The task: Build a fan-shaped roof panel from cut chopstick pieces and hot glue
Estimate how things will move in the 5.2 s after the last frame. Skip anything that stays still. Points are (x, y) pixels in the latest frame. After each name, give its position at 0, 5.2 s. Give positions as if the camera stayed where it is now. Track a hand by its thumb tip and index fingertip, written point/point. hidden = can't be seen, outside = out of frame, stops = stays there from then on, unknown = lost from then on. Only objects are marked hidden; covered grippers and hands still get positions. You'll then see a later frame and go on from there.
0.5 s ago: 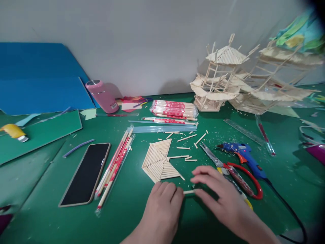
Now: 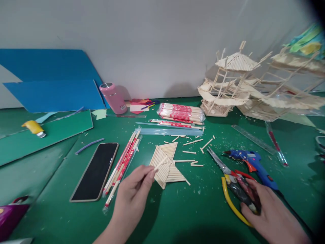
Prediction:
cut chopstick piece: (158, 166) (187, 196)
left hand: (156, 174)/(159, 178) (187, 201)/(184, 208)

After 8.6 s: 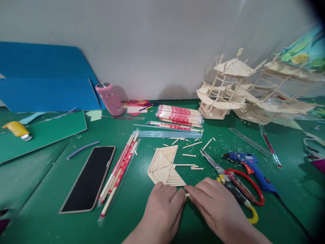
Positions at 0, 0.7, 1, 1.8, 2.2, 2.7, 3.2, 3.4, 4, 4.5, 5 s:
cut chopstick piece: (187, 195) (181, 189) (179, 188) (169, 174) (174, 182) (170, 174) (172, 174) (184, 187) (174, 189) stops
left hand: (182, 199)/(186, 202) (175, 197)/(181, 197) (178, 191)/(181, 198) (169, 180)/(172, 178) (172, 185)/(177, 188) (168, 179)/(174, 178) (164, 177)/(167, 182) (157, 179)/(160, 183) (168, 192)/(168, 188) stops
right hand: (193, 197)/(184, 190) (188, 194)/(183, 195) (191, 211)/(201, 233) (186, 159)/(180, 155) (175, 174)/(176, 182) (179, 177)/(171, 176) (185, 175)/(179, 172) (189, 188)/(183, 186) (184, 190)/(180, 193) stops

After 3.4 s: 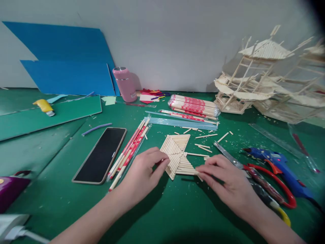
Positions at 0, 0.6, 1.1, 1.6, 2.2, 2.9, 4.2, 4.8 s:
cut chopstick piece: (197, 174) (183, 176) (183, 176) (184, 175) (184, 174) (188, 174) stops
left hand: (167, 160)/(170, 166) (177, 177)/(178, 174) (176, 176)/(178, 174) (176, 175)/(179, 175) (175, 171)/(178, 177) (175, 172)/(177, 180) stops
right hand: (202, 175)/(195, 171) (196, 178)/(191, 180) (195, 178)/(190, 180) (194, 178)/(190, 179) (195, 176)/(190, 177) (197, 181)/(193, 172) (201, 176)/(200, 178) (202, 177)/(201, 182)

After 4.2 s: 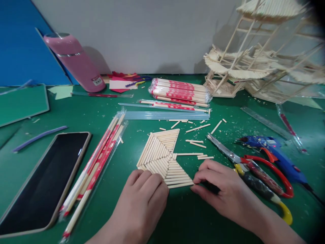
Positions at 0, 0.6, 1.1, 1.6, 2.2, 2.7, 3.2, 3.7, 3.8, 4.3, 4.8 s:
left hand: (165, 189)/(168, 195) (164, 188)/(167, 196) (164, 188)/(168, 194) (164, 188)/(167, 195) (165, 188)/(168, 193) (164, 188)/(166, 195) (163, 189)/(166, 196) (162, 188)/(165, 193) (161, 188)/(164, 190) stops
right hand: (197, 185)/(195, 187) (198, 185)/(196, 191) (199, 185)/(198, 191) (199, 185)/(198, 191) (202, 186)/(199, 191) (201, 184)/(199, 193) (201, 177)/(198, 184) (196, 186)/(196, 192) (196, 185)/(198, 193) (195, 185)/(196, 193) (194, 183)/(195, 193)

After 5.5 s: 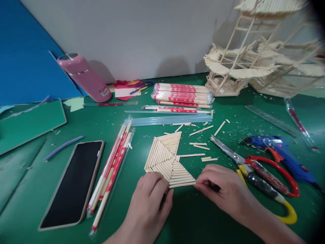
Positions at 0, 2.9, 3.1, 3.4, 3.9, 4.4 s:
blue hot glue gun: (276, 148) hidden (227, 192) (223, 191) (220, 189) (218, 189)
cut chopstick piece: (182, 185) (190, 243) (189, 239) (189, 237) (190, 234) (189, 233)
left hand: (168, 189)/(170, 189) (195, 243)/(200, 236) (191, 242)/(198, 235) (190, 238)/(197, 233) (189, 236)/(196, 233) (188, 233)/(195, 230)

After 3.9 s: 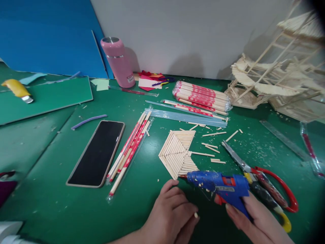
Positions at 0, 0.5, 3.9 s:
left hand: (196, 216)/(201, 215) (195, 214)/(200, 214) (191, 209)/(199, 211)

